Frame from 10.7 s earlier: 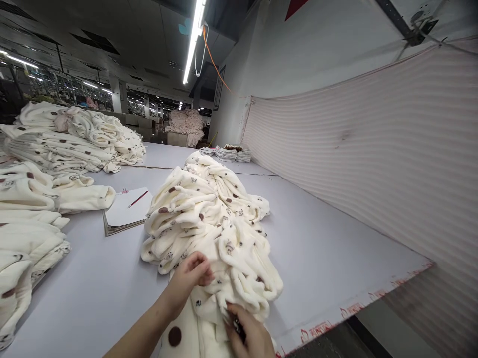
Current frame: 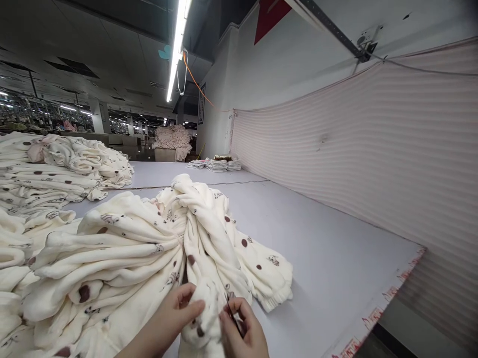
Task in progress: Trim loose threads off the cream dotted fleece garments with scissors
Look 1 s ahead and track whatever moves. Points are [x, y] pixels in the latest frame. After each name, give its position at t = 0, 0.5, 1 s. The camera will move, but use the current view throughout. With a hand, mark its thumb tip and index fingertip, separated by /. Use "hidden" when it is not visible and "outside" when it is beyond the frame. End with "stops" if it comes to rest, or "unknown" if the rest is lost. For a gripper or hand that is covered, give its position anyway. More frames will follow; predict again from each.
black thread snips: [235, 316] [238, 309] [242, 302]
cream dotted fleece garment: [208, 278] [201, 268] [209, 284]
left hand: [207, 304]/[209, 302] [152, 268]/[156, 244] [212, 314]/[217, 315]

